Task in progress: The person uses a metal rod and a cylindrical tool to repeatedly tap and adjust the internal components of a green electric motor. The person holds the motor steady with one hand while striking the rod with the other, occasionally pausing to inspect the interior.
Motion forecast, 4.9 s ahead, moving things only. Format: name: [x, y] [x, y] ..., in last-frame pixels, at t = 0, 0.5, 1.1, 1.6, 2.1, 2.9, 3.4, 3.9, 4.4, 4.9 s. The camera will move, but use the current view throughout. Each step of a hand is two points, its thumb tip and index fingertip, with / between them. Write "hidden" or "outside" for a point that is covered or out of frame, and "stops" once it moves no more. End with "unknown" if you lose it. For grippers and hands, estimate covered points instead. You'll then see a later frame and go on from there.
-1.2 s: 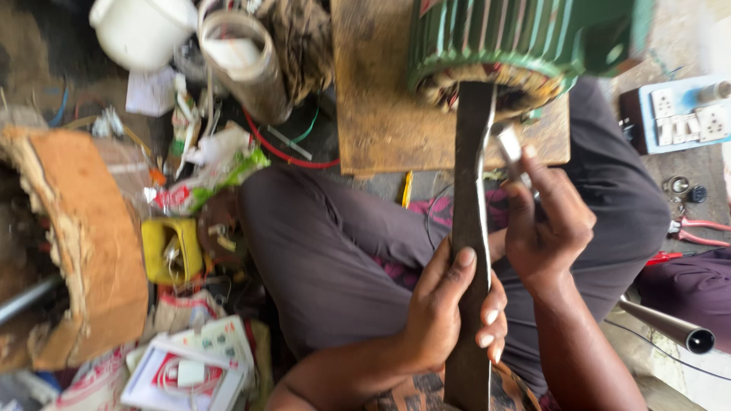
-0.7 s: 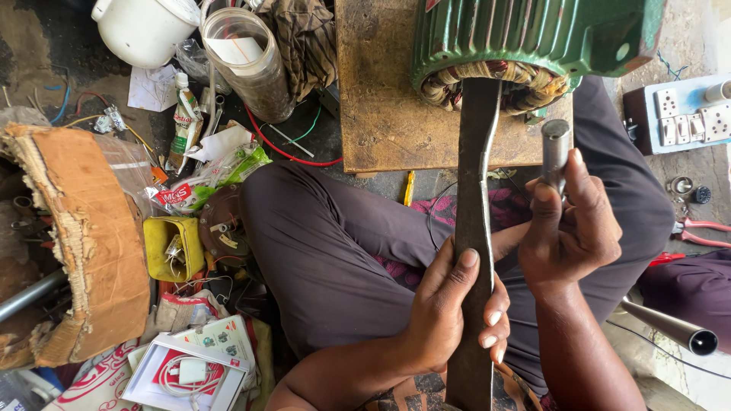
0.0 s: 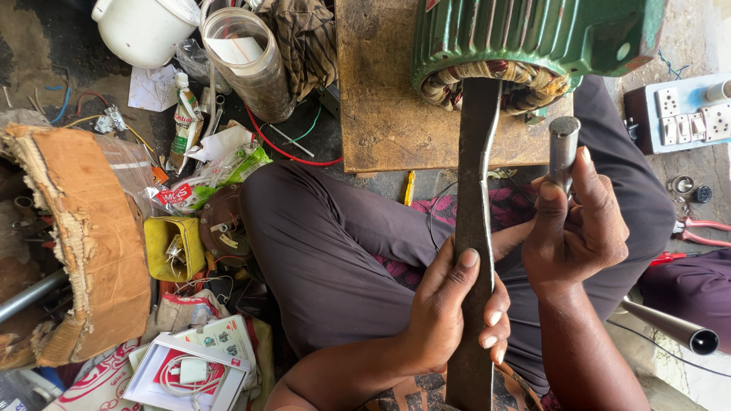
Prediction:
long flat dark metal bar: [473, 232] [474, 234] [468, 237] [471, 235] [465, 243] [446, 241] [434, 240] [436, 243] [460, 244] [445, 247]
short shiny steel cylinder: [561, 158] [561, 156] [500, 157] [502, 153] [505, 165] [472, 174] [460, 171] [478, 145] [496, 152] [459, 156]
left hand: [467, 249]/[488, 254] [468, 249]/[490, 253] [466, 252]/[497, 245] [467, 255]/[497, 246] [461, 262]/[490, 249] [430, 259]/[451, 273] [427, 262]/[439, 274] [425, 260]/[444, 274] [449, 265]/[472, 264] [426, 265]/[452, 275]
right hand: [552, 180]/[578, 156] [544, 177]/[568, 147] [516, 183]/[525, 151] [510, 183]/[520, 157] [513, 188]/[522, 164] [495, 195]/[497, 170] [491, 197]/[485, 163] [509, 196]/[501, 143] [511, 183]/[523, 157] [494, 194]/[480, 153]

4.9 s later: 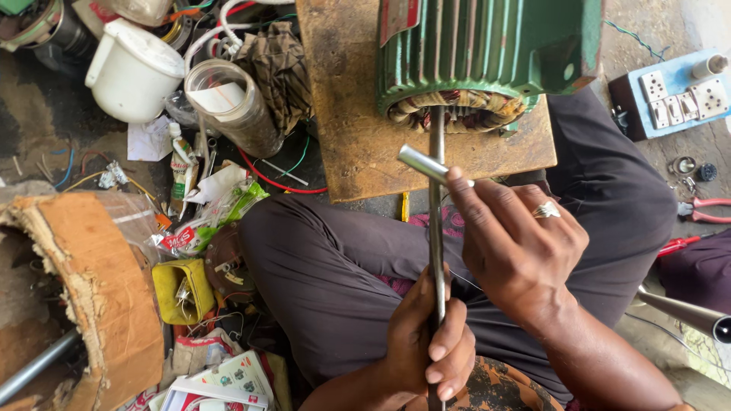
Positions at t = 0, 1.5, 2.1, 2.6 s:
long flat dark metal bar: [437, 258] [458, 255] stops
short shiny steel cylinder: [435, 171] [475, 168] [462, 164] [462, 166]
left hand: [422, 278]/[446, 285] [447, 277]/[472, 273] [449, 273]/[473, 277] [446, 274]/[476, 264]
right hand: [475, 203]/[453, 167] [508, 198]/[497, 162] [501, 205]/[485, 166] [497, 204]/[484, 164]

